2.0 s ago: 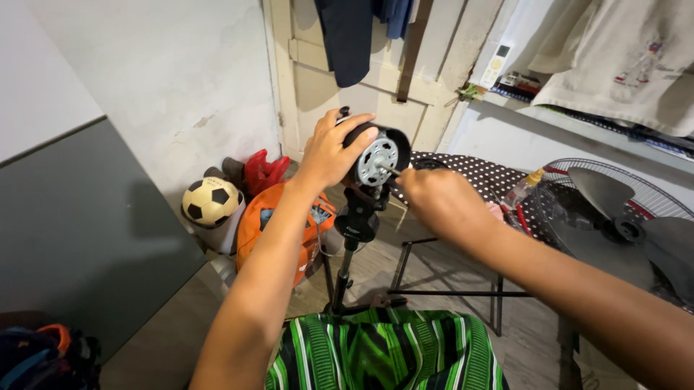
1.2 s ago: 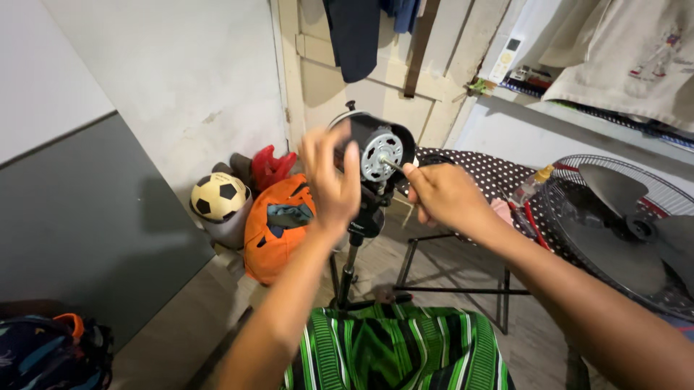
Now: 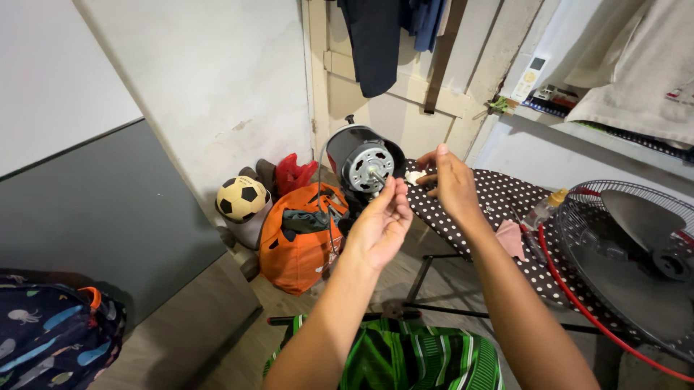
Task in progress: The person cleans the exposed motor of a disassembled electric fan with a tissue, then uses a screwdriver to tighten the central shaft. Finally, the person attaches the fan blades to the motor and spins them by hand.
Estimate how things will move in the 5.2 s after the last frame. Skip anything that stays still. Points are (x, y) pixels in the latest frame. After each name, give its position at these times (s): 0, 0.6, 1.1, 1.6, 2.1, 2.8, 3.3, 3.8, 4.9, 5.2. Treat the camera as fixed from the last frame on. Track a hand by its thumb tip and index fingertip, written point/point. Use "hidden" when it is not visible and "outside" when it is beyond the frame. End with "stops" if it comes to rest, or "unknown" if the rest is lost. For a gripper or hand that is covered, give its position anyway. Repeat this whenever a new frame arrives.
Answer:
left hand: (388, 178)/(399, 181) (380, 174)/(388, 185) (378, 172)/(383, 185) (312, 123)/(316, 124) (349, 126)/(341, 120) (355, 126)/(342, 120) (352, 126)/(339, 121) stops
right hand: (444, 147)/(420, 164) (413, 176)/(418, 170) (416, 180)/(419, 170) (395, 195)/(398, 197) (385, 183)/(405, 193) (394, 179)/(406, 191) (387, 175)/(398, 207) (389, 179)/(411, 205) (388, 185)/(407, 193) (406, 197)/(403, 192)

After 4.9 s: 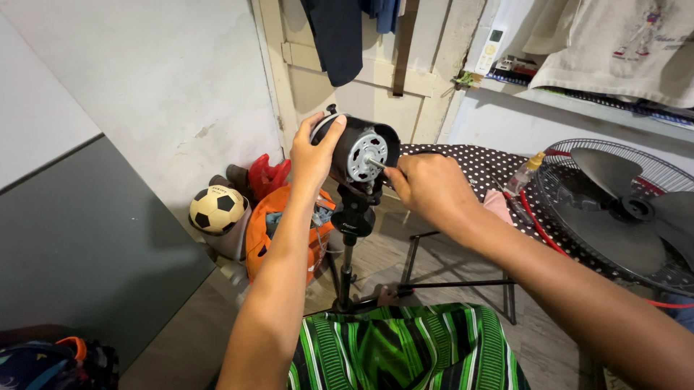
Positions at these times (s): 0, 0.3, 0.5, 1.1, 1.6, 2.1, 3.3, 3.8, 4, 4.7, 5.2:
black three-blade fan propeller: (637, 208) (637, 208) (637, 208) (637, 208) (637, 208) (642, 206) (542, 192) (476, 181) (446, 172) (432, 172) (388, 165)
black fan motor on stand: (361, 151) (362, 151) (361, 151) (398, 140) (398, 140) (398, 140) (398, 140) (390, 148) (370, 147) (348, 149) (347, 139)
left hand: (340, 119)/(324, 115) (337, 119)/(323, 114) (334, 120)/(320, 114) (312, 144)/(293, 127) (389, 231)/(376, 222) (463, 246)/(448, 224) (324, 145)/(315, 130) (369, 137)/(354, 121) (355, 139)/(340, 121) (343, 142)/(320, 123) (339, 142)/(322, 121)
right hand: (386, 171)/(405, 178) (406, 181)/(403, 177) (390, 177)/(400, 178) (518, 173)/(532, 177) (624, 216)/(666, 205) (607, 207)/(656, 196) (550, 209)/(547, 180) (472, 202)/(505, 175) (457, 194)/(484, 159) (451, 175)/(467, 153) (392, 169)/(424, 149)

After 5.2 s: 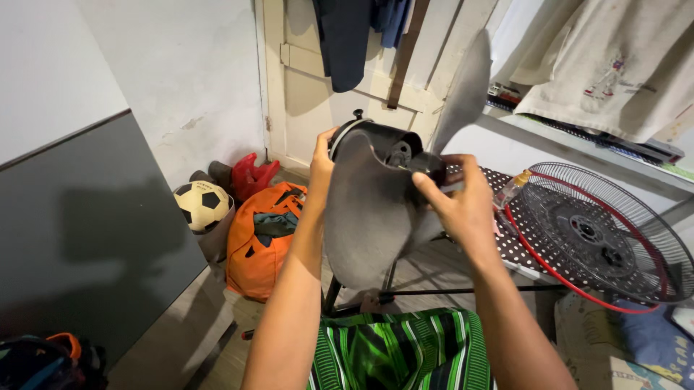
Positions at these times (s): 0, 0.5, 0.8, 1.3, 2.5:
black fan motor on stand: (375, 145) (368, 150) (364, 153) (363, 155) (397, 145)
left hand: (361, 148)/(342, 126) (340, 152)/(331, 130) (344, 155)/(329, 133) (340, 152)/(324, 128) (339, 168)/(319, 145)
right hand: (418, 177)/(445, 161) (439, 156)/(465, 140) (423, 205)/(448, 151) (480, 197)/(481, 157) (392, 189)/(432, 155)

